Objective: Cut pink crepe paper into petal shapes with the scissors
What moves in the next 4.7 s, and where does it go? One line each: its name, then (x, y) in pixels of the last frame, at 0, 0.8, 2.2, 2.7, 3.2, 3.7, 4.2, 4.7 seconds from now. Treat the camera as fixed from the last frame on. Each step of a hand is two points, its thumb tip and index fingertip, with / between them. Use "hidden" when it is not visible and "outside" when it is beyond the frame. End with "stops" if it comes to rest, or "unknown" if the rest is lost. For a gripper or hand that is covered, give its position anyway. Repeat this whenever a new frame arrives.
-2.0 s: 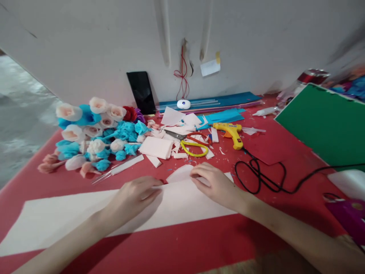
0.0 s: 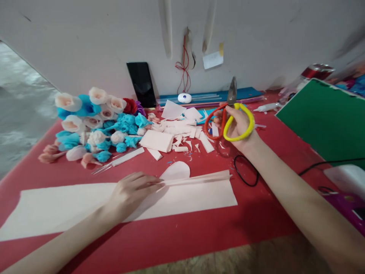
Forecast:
long pale pink crepe paper strip: (134, 208) (134, 204) (141, 191) (130, 191) (126, 193) (130, 191) stops
scissors with red and yellow handles: (230, 113) (258, 177) (248, 189) (243, 190) (233, 191) (234, 193) (240, 195) (242, 195)
left hand: (151, 188)/(164, 186) (155, 184)/(162, 181) (194, 174)/(203, 175) (192, 186)/(204, 182) stops
right hand: (226, 105)/(220, 110) (256, 175)/(240, 162) (253, 189)/(233, 178) (250, 190)/(229, 180) (239, 184)/(221, 183) (241, 185)/(226, 188) (245, 192)/(234, 190) (253, 192)/(235, 186)

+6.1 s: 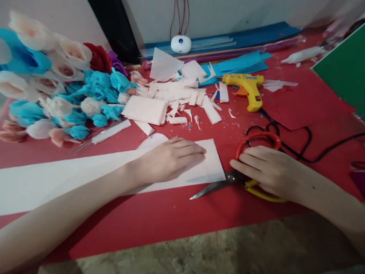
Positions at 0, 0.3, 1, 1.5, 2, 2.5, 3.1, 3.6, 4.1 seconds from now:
scissors with red and yellow handles: (241, 176) (243, 179) (238, 177) (229, 180) (232, 184) (229, 183) (217, 181) (217, 183) (218, 184)
right hand: (249, 167)/(231, 163) (252, 173)/(237, 167) (247, 173)/(230, 158) (235, 172)/(221, 162) (239, 176)/(230, 174) (239, 178)/(224, 166) (225, 179)/(215, 167) (226, 175)/(219, 174) (225, 179)/(207, 171)

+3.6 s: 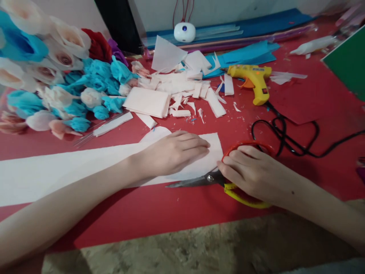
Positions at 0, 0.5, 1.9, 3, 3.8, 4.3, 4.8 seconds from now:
long pale pink crepe paper strip: (115, 166) (114, 167) (140, 172) stops
scissors with red and yellow handles: (221, 177) (222, 178) (259, 167) (245, 171) (236, 173) (229, 172) (230, 175)
left hand: (198, 155)/(209, 152) (197, 156)/(208, 152) (195, 161)/(210, 161) stops
right hand: (231, 169)/(223, 168) (229, 173)/(212, 165) (273, 163)/(246, 144) (259, 159)/(232, 153) (251, 166)/(224, 148) (245, 165)/(222, 156) (240, 163)/(228, 165)

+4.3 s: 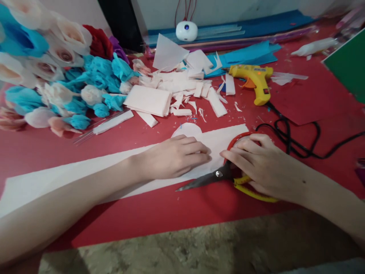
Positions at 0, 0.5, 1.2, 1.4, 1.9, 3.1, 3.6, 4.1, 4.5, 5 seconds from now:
long pale pink crepe paper strip: (141, 170) (142, 169) (142, 171) (149, 174) (157, 174) (160, 174) stops
scissors with red and yellow handles: (230, 172) (231, 175) (233, 177) (242, 175) (254, 175) (235, 175) (236, 179) (233, 178) (246, 175) (227, 177)
pale rounded petal template: (188, 131) (188, 131) (188, 131) (192, 134) (199, 136) stops
left hand: (198, 162)/(209, 160) (198, 162)/(210, 160) (199, 160)/(211, 161) (192, 168)/(207, 165) (183, 171)/(196, 167) stops
right hand: (246, 165)/(223, 155) (241, 163)/(229, 165) (243, 169)/(219, 163) (251, 164)/(226, 160) (269, 166)/(237, 154) (244, 164)/(220, 155) (252, 169)/(225, 163) (246, 168)/(222, 154) (258, 172)/(238, 152) (237, 169)/(218, 153)

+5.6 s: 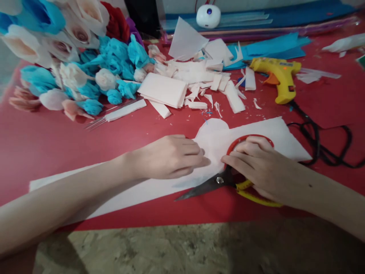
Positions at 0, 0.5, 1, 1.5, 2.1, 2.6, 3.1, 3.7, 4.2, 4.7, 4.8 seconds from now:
long pale pink crepe paper strip: (176, 165) (177, 165) (177, 165) (193, 166) (217, 162) (219, 154) (211, 158) (191, 158) (193, 162) (195, 159) (197, 158)
scissors with red and yellow handles: (232, 177) (233, 181) (232, 186) (230, 186) (235, 182) (270, 175) (263, 174) (256, 174) (250, 170) (254, 172) (250, 171)
left hand: (197, 166)/(208, 163) (196, 166)/(208, 163) (197, 165)/(209, 163) (243, 129)/(257, 125) (284, 132)/(266, 115) (322, 117)/(319, 114) (203, 160)/(218, 157) (200, 160)/(213, 157) stops
right hand: (249, 168)/(224, 162) (246, 167)/(229, 167) (243, 173)/(222, 165) (237, 173)/(221, 168) (241, 174)/(229, 168) (274, 165)/(258, 158) unknown

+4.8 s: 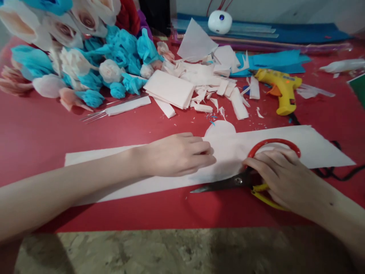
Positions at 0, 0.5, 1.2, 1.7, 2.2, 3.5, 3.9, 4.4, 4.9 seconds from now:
long pale pink crepe paper strip: (200, 161) (200, 162) (202, 161) (203, 162) (204, 161) (209, 161) (229, 163) stops
scissors with red and yellow handles: (250, 178) (250, 181) (250, 183) (238, 184) (239, 186) (239, 184) (269, 181) (269, 184) (257, 182)
pale rounded petal template: (221, 131) (221, 131) (221, 131) (221, 131) (221, 131) (221, 131) (247, 128) stops
right hand: (268, 174)/(243, 161) (265, 173)/(242, 163) (266, 176)/(245, 164) (251, 176)/(231, 167) (255, 177)/(234, 167) (247, 173)/(227, 164) (283, 170)/(252, 162) (284, 181)/(259, 158) (275, 178)/(245, 166)

